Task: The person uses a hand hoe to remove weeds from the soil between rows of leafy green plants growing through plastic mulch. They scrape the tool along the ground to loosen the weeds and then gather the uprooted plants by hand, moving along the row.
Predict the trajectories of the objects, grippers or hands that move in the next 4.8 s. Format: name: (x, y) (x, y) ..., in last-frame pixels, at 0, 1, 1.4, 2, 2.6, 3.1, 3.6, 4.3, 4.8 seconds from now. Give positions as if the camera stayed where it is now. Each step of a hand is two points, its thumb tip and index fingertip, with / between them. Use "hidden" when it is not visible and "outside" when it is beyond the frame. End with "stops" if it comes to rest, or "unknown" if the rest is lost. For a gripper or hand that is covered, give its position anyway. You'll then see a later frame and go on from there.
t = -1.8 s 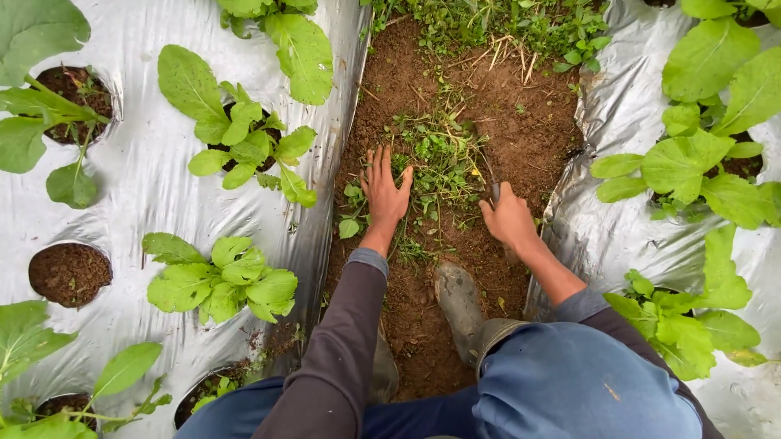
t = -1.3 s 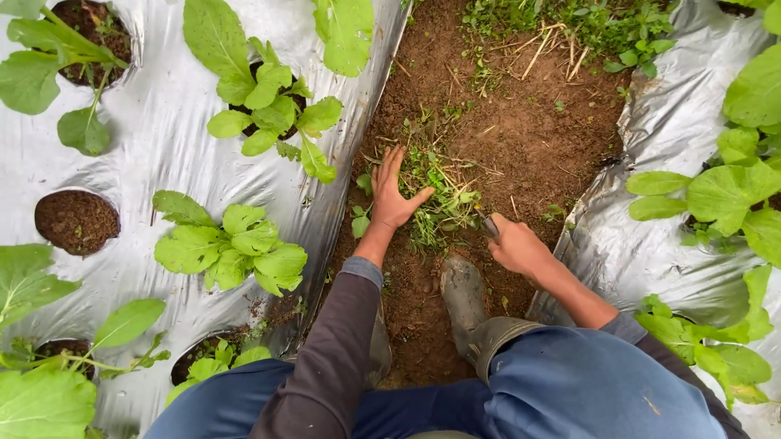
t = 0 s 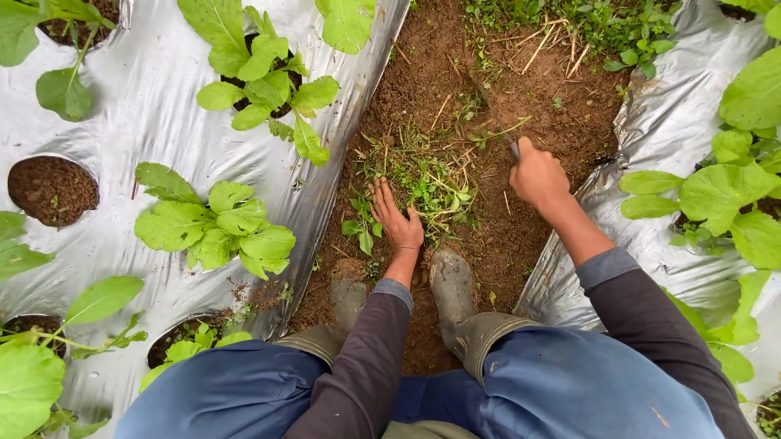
curved sickle with wooden handle: (502, 129) (499, 182) (702, 166) hidden hidden hidden hidden hidden hidden
bunch of uprooted weeds: (423, 183) (469, 89) outside hidden hidden hidden hidden hidden hidden
left hand: (410, 210)/(383, 180) (458, 111)/(428, 64) outside unknown
right hand: (516, 173)/(519, 166) (487, 214)/(479, 197) (658, 334)/(621, 247) unknown

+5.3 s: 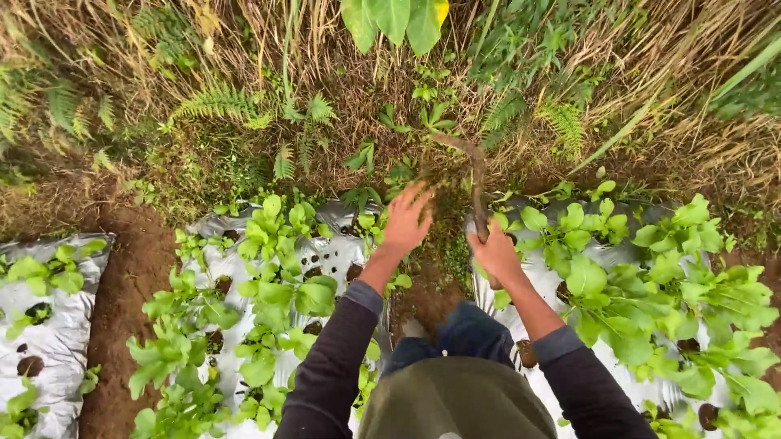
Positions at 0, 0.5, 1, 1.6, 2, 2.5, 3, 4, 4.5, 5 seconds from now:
curved sickle with wooden handle: (478, 195) (463, 214) (471, 212) (466, 205) (498, 200) (506, 212) (490, 214) (478, 229) stops
left hand: (428, 209)/(433, 191) (470, 208)/(471, 178) (478, 188)/(468, 157) (450, 182)/(437, 153) (432, 186)/(425, 156) (438, 179)/(436, 164) (418, 187)/(425, 173) (451, 247)/(475, 225) (443, 245)/(463, 219) (448, 245)/(456, 207)
right hand: (472, 234)/(488, 220) (465, 244)/(473, 229) (476, 251)/(486, 233) (472, 251)/(482, 233) (491, 245)/(501, 234) (515, 245)/(531, 232) (513, 250)/(523, 237) (500, 253)/(515, 252) (503, 251)/(517, 250) (511, 252)/(525, 250)

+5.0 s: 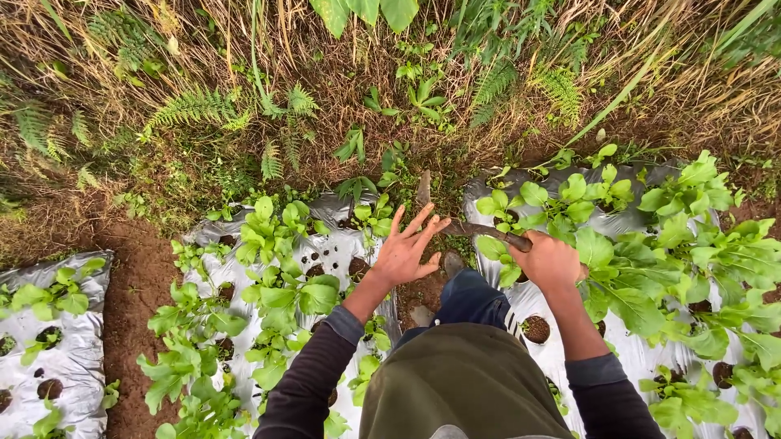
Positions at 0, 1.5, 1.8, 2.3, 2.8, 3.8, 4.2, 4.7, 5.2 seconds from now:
curved sickle with wooden handle: (473, 229) (487, 240) (493, 238) (517, 206) (510, 213) (382, 228) (381, 289) (410, 385) (421, 436)
left hand: (440, 253)/(445, 213) (440, 221)/(427, 172) (445, 210)/(433, 162) (409, 153)/(413, 134) (363, 289)/(365, 286) (427, 407)/(422, 430) (529, 404)/(541, 424) (588, 436)/(581, 431) outside
right hand: (510, 248)/(524, 244) (536, 248)/(549, 245) (545, 242)/(556, 240) (551, 236)/(563, 239) (506, 252)/(515, 266) (411, 235)/(416, 229) (406, 265)/(402, 259) (430, 367)/(421, 354) (440, 425)/(424, 406)

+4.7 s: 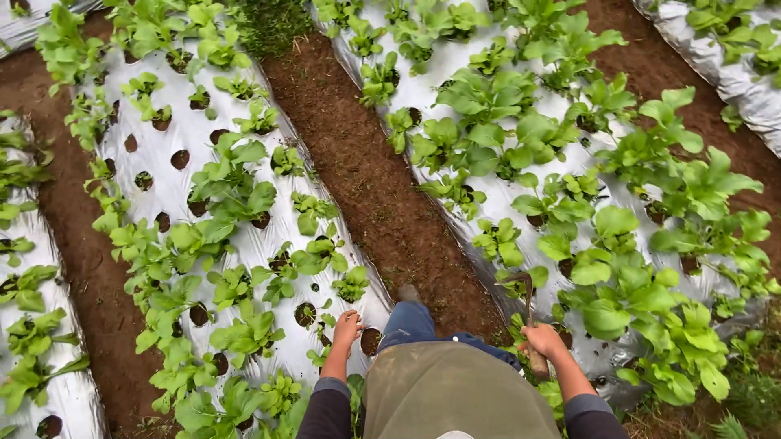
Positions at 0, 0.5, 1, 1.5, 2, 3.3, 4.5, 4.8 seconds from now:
curved sickle with wooden handle: (528, 305) (489, 256) (452, 181) (409, 69) (355, 8) outside (314, 42) (326, 43)
left hand: (357, 314)/(359, 312) (317, 291)/(320, 290) (313, 243)/(318, 242) (287, 143)/(293, 145) (265, 119)/(270, 122) outside (300, 5)/outside (309, 16)/(306, 9)
right hand: (522, 332)/(529, 335) (481, 275)/(494, 278) (446, 215)/(456, 215) (421, 97)/(426, 94) (368, 32)/(369, 37) outside (309, 47)/(319, 47) (317, 53)/(325, 53)

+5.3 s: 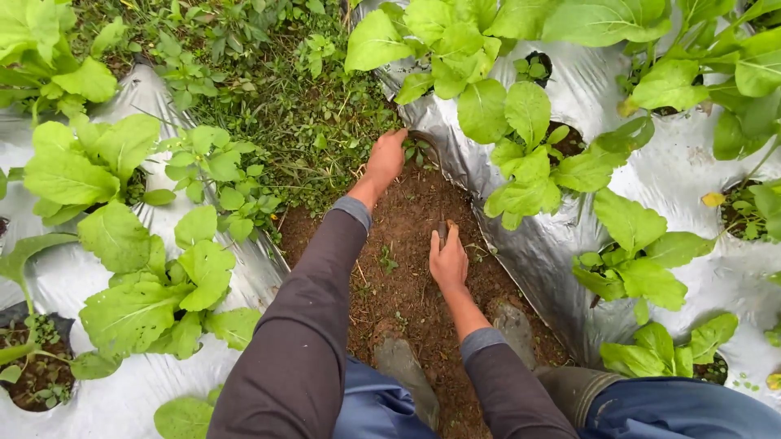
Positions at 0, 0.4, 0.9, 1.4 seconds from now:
curved sickle with wooden handle: (442, 204) (445, 204) (453, 220) (453, 214)
left hand: (401, 147)/(405, 129) (398, 151)/(407, 134) (398, 150)/(404, 134) (424, 159)/(417, 140)
right hand: (439, 230)/(453, 220) (444, 233)/(457, 221) stops

